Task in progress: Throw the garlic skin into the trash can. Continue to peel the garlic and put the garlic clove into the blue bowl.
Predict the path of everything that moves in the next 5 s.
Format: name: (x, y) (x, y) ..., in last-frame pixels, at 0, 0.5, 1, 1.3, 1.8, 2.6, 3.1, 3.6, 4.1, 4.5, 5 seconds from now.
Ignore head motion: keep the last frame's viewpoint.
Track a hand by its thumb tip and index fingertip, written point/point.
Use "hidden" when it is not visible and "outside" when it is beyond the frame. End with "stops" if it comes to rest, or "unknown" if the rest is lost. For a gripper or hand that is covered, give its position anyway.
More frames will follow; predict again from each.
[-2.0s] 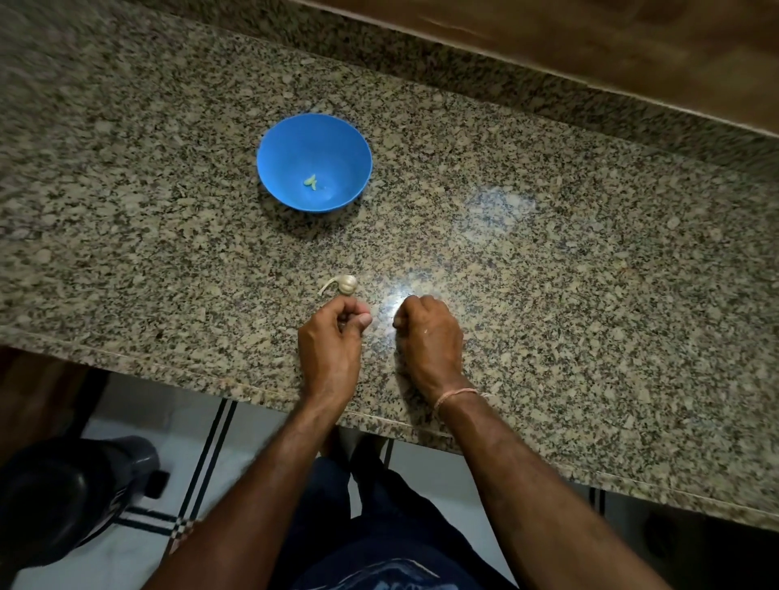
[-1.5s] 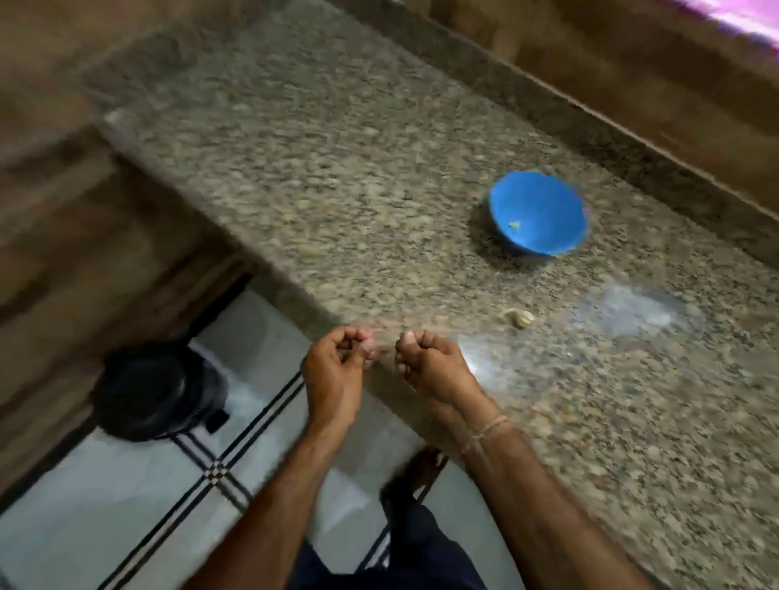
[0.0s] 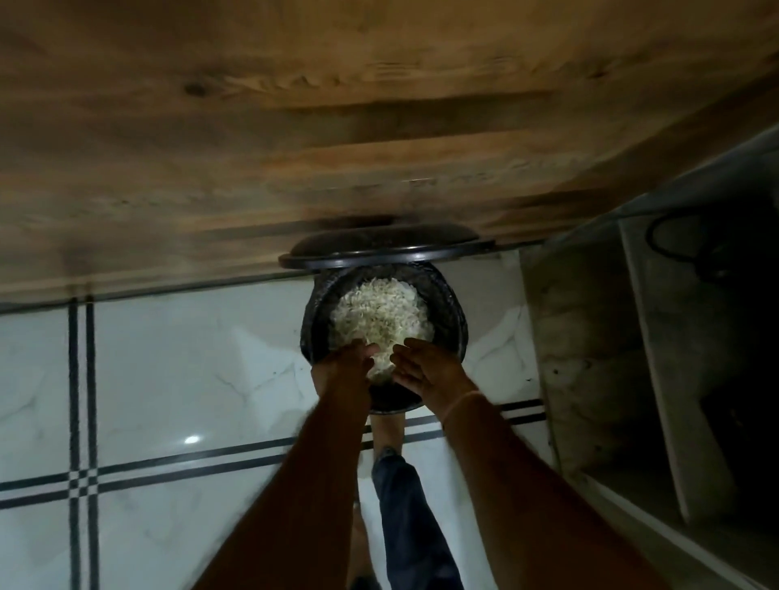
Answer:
right hand: (415, 352)/(402, 350) (406, 323)/(388, 338) outside/(618, 571) unknown

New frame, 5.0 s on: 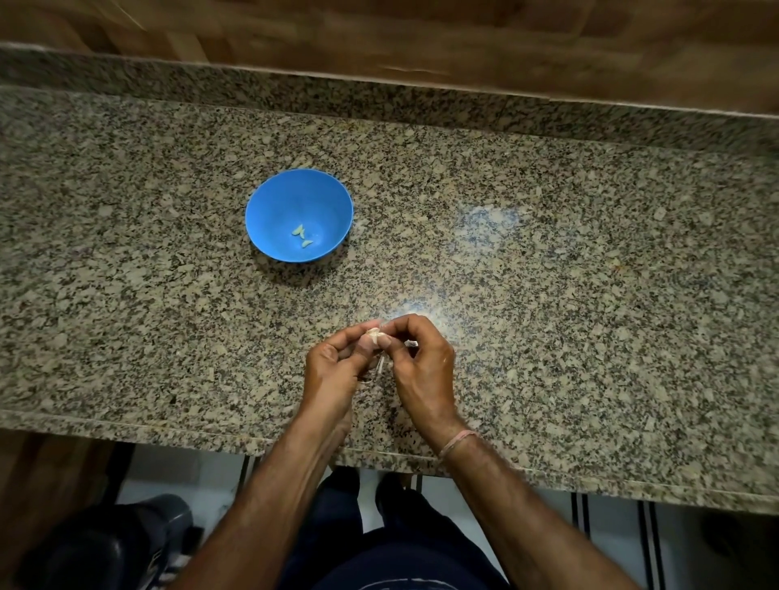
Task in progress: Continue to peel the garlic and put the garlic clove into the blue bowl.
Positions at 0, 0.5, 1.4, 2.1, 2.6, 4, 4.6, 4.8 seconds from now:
garlic bulb with stem: (375, 337) (344, 318) stops
left hand: (374, 341)/(376, 325) (364, 357)/(346, 330) (371, 371)/(365, 358) (374, 354)/(379, 355) (376, 360)/(378, 363) (369, 353)/(370, 363) (371, 361)/(380, 369) (367, 350)/(371, 369)
right hand: (384, 334)/(387, 334) (389, 360)/(393, 360) (392, 361)/(398, 364) (384, 359)/(386, 356) (383, 358)/(387, 359) (382, 362)/(379, 377) (381, 362)/(386, 382) (382, 361)/(380, 376)

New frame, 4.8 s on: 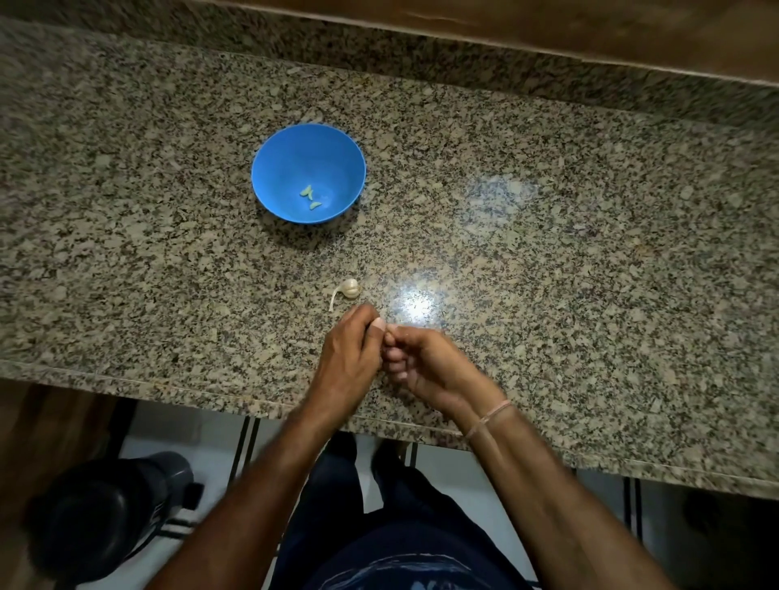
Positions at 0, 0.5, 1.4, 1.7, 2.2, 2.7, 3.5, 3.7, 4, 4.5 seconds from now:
small garlic clove: (386, 327) (387, 328) (364, 330) (367, 332) (371, 332) (377, 325) (369, 329) (366, 328) (365, 323) (372, 322)
left hand: (375, 318)/(379, 337) (379, 324)/(379, 346) (361, 328)/(354, 350) (363, 320)/(362, 343) (364, 325)/(357, 341) (369, 319)/(365, 333) (362, 322)/(359, 324) (358, 322)/(361, 333) (357, 316)/(356, 318) (365, 324)/(368, 323)
right hand: (390, 330)/(388, 344) (393, 323)/(396, 350) (369, 320)/(368, 346) (371, 326)/(371, 350) (375, 324)/(381, 341) (384, 319)/(384, 334) (372, 326)/(375, 334) (370, 328)/(377, 336) (375, 319)/(376, 326) (376, 317)/(379, 321)

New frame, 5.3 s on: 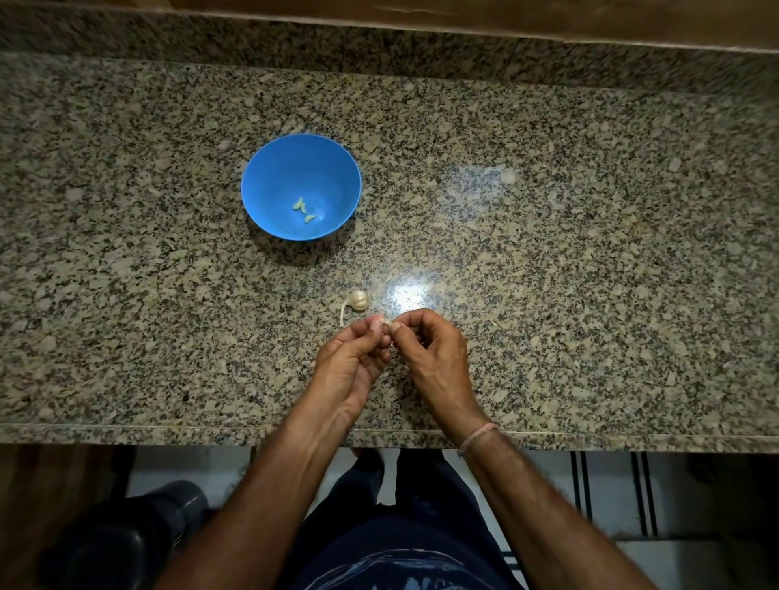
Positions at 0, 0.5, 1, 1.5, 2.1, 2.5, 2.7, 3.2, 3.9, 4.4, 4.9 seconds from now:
left hand: (386, 331)/(384, 321) (391, 330)/(389, 320) (386, 320)/(385, 318) (382, 328)/(389, 334) (384, 323)/(382, 333) (385, 331)/(389, 344) (385, 328)/(385, 334) (382, 320)/(383, 337) (382, 317)/(394, 345) (394, 325)/(390, 326) (395, 329)/(395, 336)

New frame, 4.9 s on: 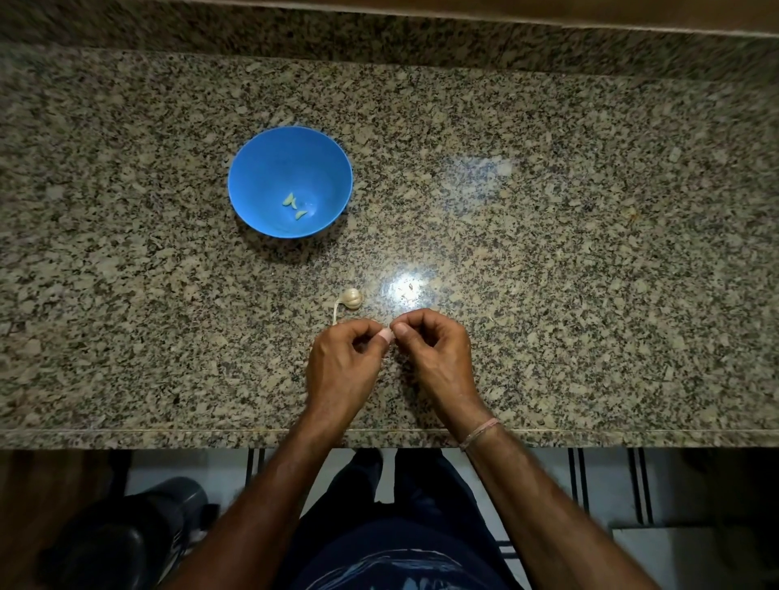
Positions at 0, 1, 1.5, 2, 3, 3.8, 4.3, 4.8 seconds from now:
left hand: (389, 328)/(389, 335) (371, 329)/(369, 326) (387, 325)/(384, 324) (381, 328)/(382, 313) (391, 328)/(391, 327) (375, 321)/(383, 327) (380, 318)/(385, 331) (373, 330)/(378, 313)
right hand: (397, 326)/(395, 326) (405, 333)/(403, 321) (397, 336)/(398, 322) (407, 337)/(409, 323) (403, 339)/(400, 324) (405, 338)/(406, 325) (417, 330)/(409, 318) (399, 332)/(400, 333)

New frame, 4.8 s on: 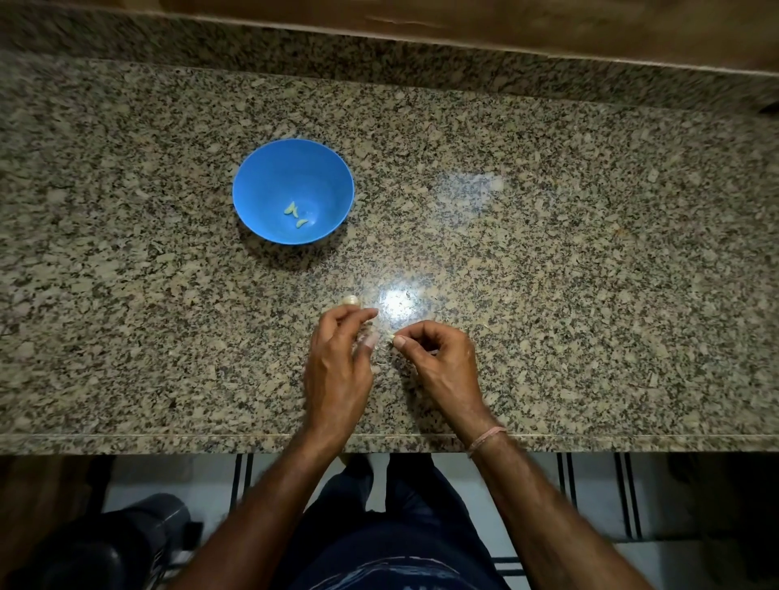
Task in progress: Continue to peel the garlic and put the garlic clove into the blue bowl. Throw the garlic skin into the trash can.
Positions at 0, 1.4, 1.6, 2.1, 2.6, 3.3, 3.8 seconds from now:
small garlic clove: (392, 341) (319, 342) (319, 342) (319, 342) (319, 342) hidden hidden
bits of garlic skin: hidden hidden (414, 340) hidden hidden (269, 434) outside
left hand: (373, 335)/(378, 319) (399, 338)/(390, 323) (394, 339)/(387, 322) (387, 333)/(385, 329) (367, 350)/(373, 347) (236, 464)/(243, 471) outside
right hand: (398, 337)/(399, 338) (508, 302)/(499, 287) (433, 329)/(418, 318) (447, 335)/(437, 308) (399, 338)/(398, 335) (269, 433)/(268, 447) outside

